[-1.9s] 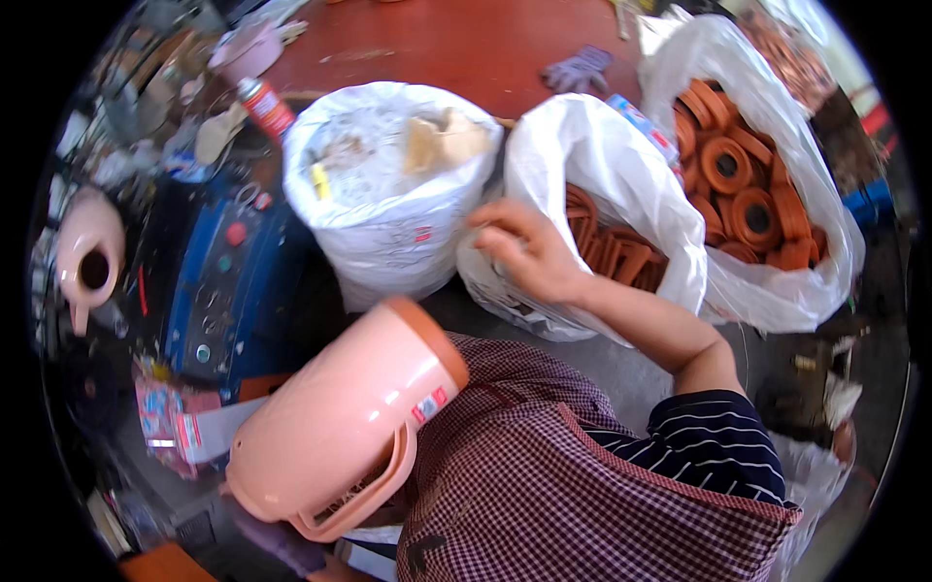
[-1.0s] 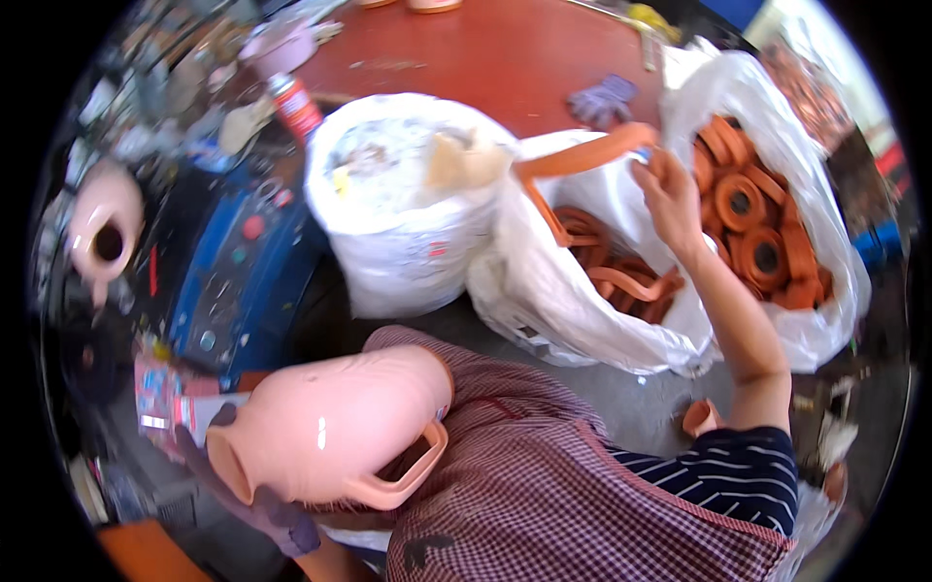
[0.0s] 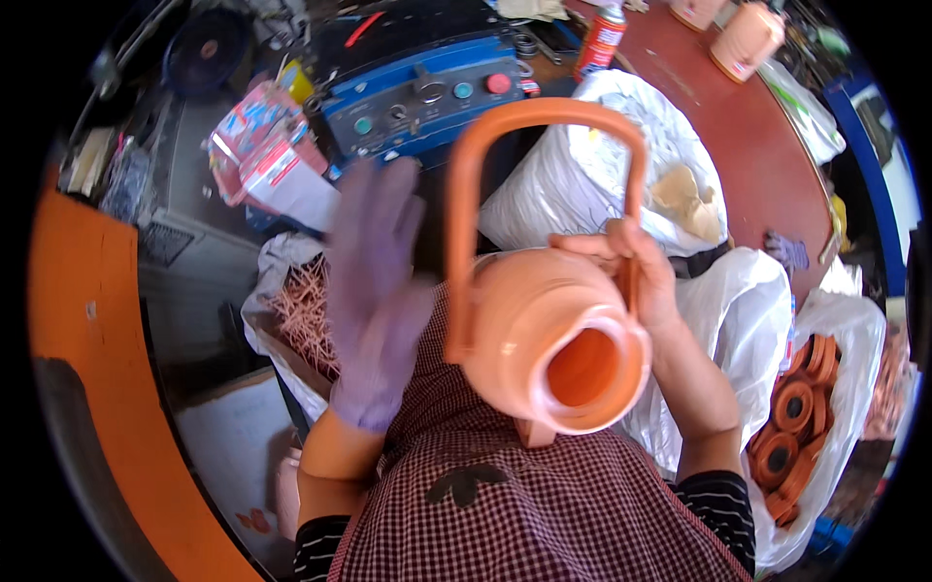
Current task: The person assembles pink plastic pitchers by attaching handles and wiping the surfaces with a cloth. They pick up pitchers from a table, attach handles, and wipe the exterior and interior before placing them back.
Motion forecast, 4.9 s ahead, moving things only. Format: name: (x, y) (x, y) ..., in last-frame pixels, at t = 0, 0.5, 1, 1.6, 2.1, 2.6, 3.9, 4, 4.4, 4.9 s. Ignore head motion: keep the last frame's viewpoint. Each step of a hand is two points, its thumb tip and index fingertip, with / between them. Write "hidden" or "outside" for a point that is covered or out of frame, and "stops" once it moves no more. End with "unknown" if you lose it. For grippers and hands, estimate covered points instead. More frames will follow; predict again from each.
pink pitcher with orange base: (550, 338) (576, 344) (469, 230) (790, 156) (728, 43) stops
orange U-shaped handle: (542, 113) (543, 137) outside hidden hidden hidden hidden hidden hidden hidden
white sack of orange handles: (721, 356) (721, 356) (721, 356) (721, 356) (721, 356) (654, 335) (669, 326) (673, 328) (679, 331) (673, 316)
clear bag of orange rings: (804, 422) (804, 422) (804, 422) (804, 422) (804, 422) (804, 422) (796, 438) (803, 448) (808, 433) hidden
left hand: (520, 318)/(493, 222) (474, 265)/(507, 249) (329, 182)/(423, 192) (531, 292)/(532, 279) (675, 397)/(720, 374) (588, 335)/(604, 326) (592, 316)/(600, 307) (593, 319)/(603, 309) (589, 344)/(628, 320) (412, 331)/(388, 308)
right hand: (627, 217)/(580, 247) (647, 227)/(583, 251) (604, 378)/(598, 339) (826, 187)/(827, 198) (800, 269)/(795, 261) (681, 415)/(678, 415) (664, 483)/(669, 479) (690, 459)/(696, 460) (684, 445)/(697, 438) (558, 390)/(547, 374)

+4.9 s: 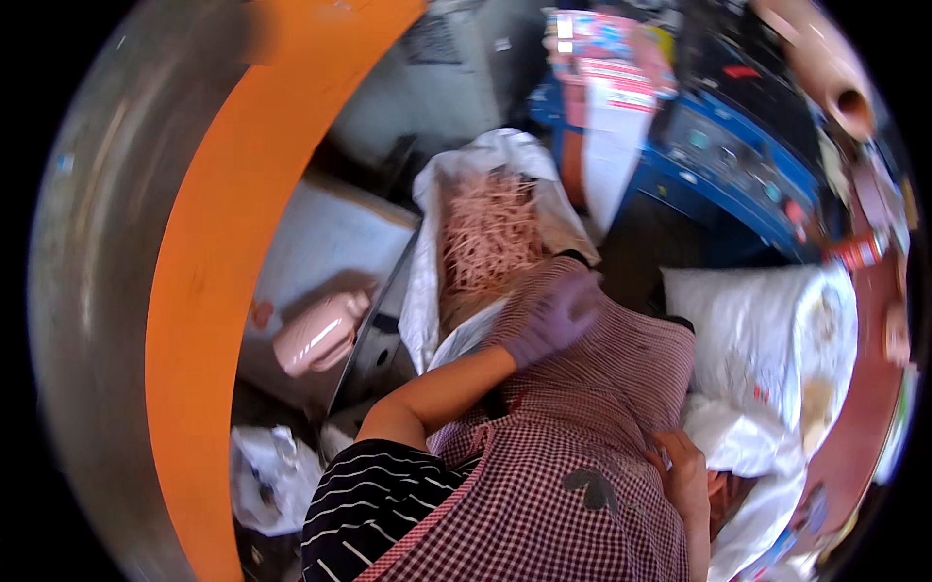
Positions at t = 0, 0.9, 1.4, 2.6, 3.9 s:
pink pitcher with plastic sprue: (320, 332) (315, 319) (342, 307) (601, 212) (675, 249)
left hand: (596, 311)/(596, 276) (316, 339)/(315, 325) (326, 328)/(317, 312) (462, 177)/(470, 172) (520, 206)/(514, 196)
right hand: (653, 457)/(660, 439) (652, 373)/(652, 360) (626, 342)/(623, 327) (748, 348)/(746, 342) (824, 371)/(828, 367)

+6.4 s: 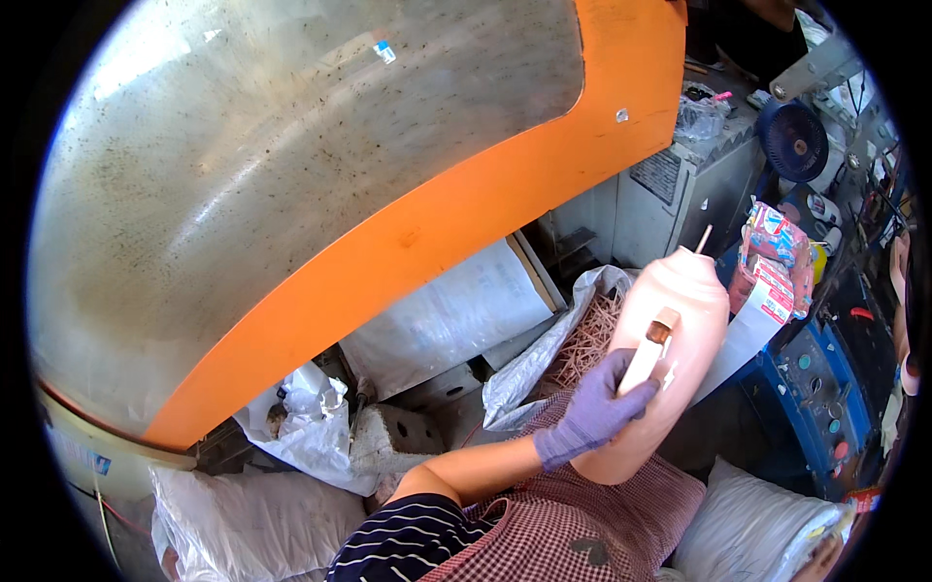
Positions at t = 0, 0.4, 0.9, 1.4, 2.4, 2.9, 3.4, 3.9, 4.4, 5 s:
pink pitcher with plastic sprue: (655, 361) (655, 391) (656, 416) (659, 428) (676, 429) (689, 429) (686, 441) (681, 442) (723, 414) (721, 375)
beige wiping cloth: hidden (748, 388) (677, 388) (698, 405) (732, 385) (725, 420) (713, 448) (740, 423) (802, 431) (746, 419)
orange sliding machine door with window: (335, 204) (335, 204) (335, 204) (335, 204) (355, 152) (453, 237) stops
left hand: (659, 385)/(653, 362) (660, 430)/(660, 400) (671, 465)/(677, 431) (658, 466)/(672, 434) outside (683, 488)/(681, 450) (667, 498)/(669, 471) (665, 493)/(678, 455) (691, 477)/(709, 432) (691, 447)/(709, 415)
right hand: (828, 537)/(831, 525) (766, 426)/(768, 416) (701, 435)/(701, 425) (703, 435)/(706, 429) (724, 426)/(727, 425) (706, 439)/(717, 426) (695, 461)/(702, 462) (725, 435)/(728, 442) (779, 431)/(785, 420) (722, 450)/(727, 429)

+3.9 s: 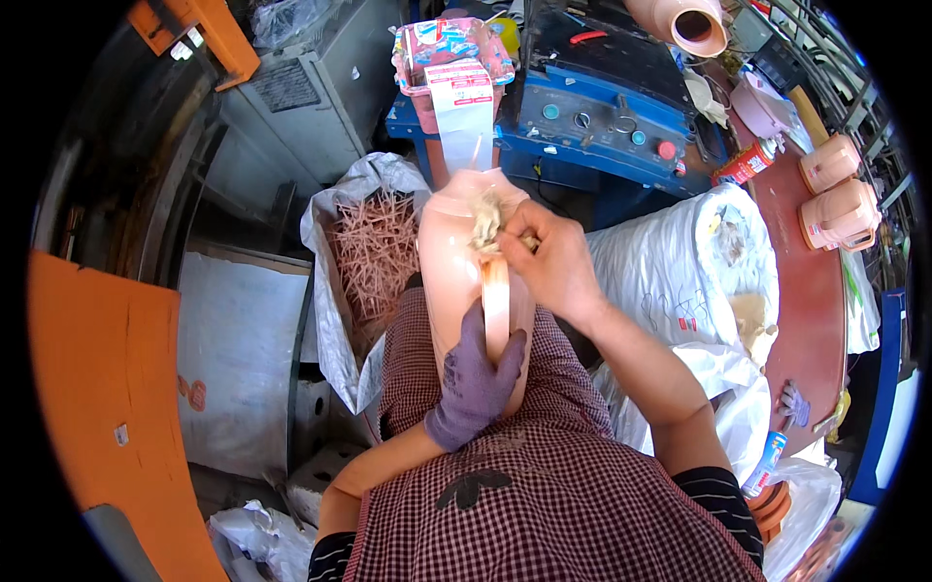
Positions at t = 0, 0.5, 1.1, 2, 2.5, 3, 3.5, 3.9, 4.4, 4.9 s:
pink pitcher with plastic sprue: (476, 284) (482, 228) (440, 199) (77, 306) (48, 309) (94, 157) (171, 77) (221, 28) (259, 7) (371, 256)
beige wiping cloth: (489, 227) (537, 178) (458, 235) (410, 251) (415, 274) (439, 234) (496, 212) (502, 208) (530, 221) (516, 164)
orange sliding machine door with window: (114, 429) (114, 429) (114, 429) (114, 429) hidden hidden hidden hidden hidden (71, 215)
left hand: (512, 335)/(485, 296) (514, 305)/(485, 254) (482, 284)/(465, 244) unknown
right hand: (508, 241)/(518, 243) (556, 190)/(551, 176) (504, 264)/(480, 246) (412, 240)/(400, 216) (411, 269)/(387, 248) (434, 225)/(420, 212) (501, 206)/(487, 186) (509, 202)/(495, 176) (533, 216)/(526, 210) (525, 155)/(518, 146)

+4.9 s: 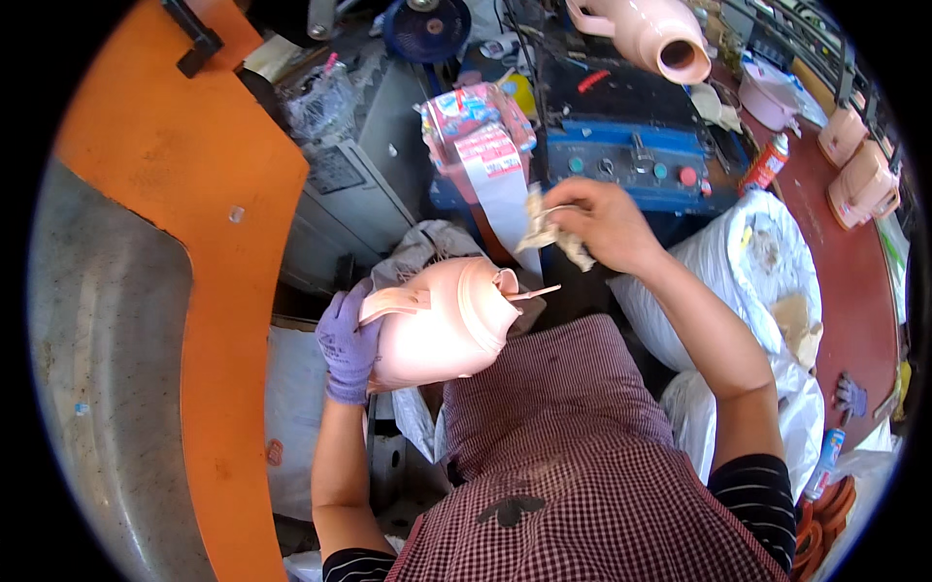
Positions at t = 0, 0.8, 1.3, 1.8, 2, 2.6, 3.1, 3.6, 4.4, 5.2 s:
pink pitcher with plastic sprue: (437, 323) (448, 361) (433, 333) (432, 342) (430, 333) (440, 335) (415, 290) (463, 314) (446, 311) (422, 280)
beige wiping cloth: (550, 230) (502, 331) (549, 266) (470, 308) (472, 315) (436, 328) (564, 270) (569, 277) (497, 330) (554, 280)
left hand: (382, 305)/(366, 280) (394, 325)/(383, 303) (373, 325)/(360, 300) (398, 331)/(393, 301) (405, 329)/(405, 300) (424, 329)/(422, 295) (386, 299)/(385, 294) (390, 273)/(400, 262) (417, 279)/(420, 267) (423, 312)/(418, 290)
right hand: (556, 221)/(549, 213) (520, 324)/(506, 325) (580, 269)/(562, 264) (493, 319)/(479, 298) (487, 319)/(480, 301) (467, 333)/(464, 323) (573, 260)/(570, 248) (575, 262)/(570, 246) (494, 341)/(497, 329) (565, 273)/(554, 248)

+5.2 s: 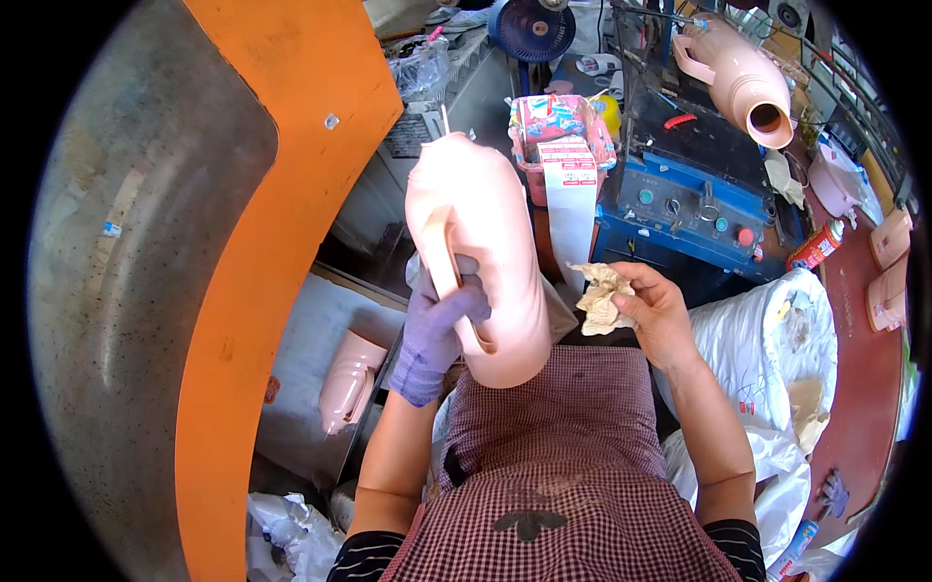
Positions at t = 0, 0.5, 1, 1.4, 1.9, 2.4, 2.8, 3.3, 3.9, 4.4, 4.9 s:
pink pitcher with plastic sprue: (478, 262) (521, 266) (481, 239) (479, 251) (435, 286) (480, 260) (505, 283) (558, 287) (677, 312) (747, 355) (757, 394)
beige wiping cloth: (601, 297) (507, 237) (616, 240) (540, 277) (660, 328) (671, 334) (613, 319) (473, 449) (622, 427) (691, 464) (849, 513)
left hand: (472, 293)/(471, 271) (532, 316)/(527, 288) (545, 310)/(529, 281) (541, 324)/(531, 293) (484, 318)/(475, 285) (509, 333)/(514, 309) (525, 370)/(525, 363) (550, 376)/(557, 365) (648, 404)/(664, 387) (693, 424)/(705, 421) (690, 454)/(713, 442)
right hand: (613, 293)/(609, 267) (531, 249)/(522, 227) (618, 254)/(623, 222) (584, 288)/(557, 280) (668, 332)/(669, 321) (680, 341)/(679, 323) (637, 322)/(629, 306) (505, 443)/(481, 438) (632, 443)/(638, 427) (691, 484)/(704, 470) (818, 550)/(836, 542)

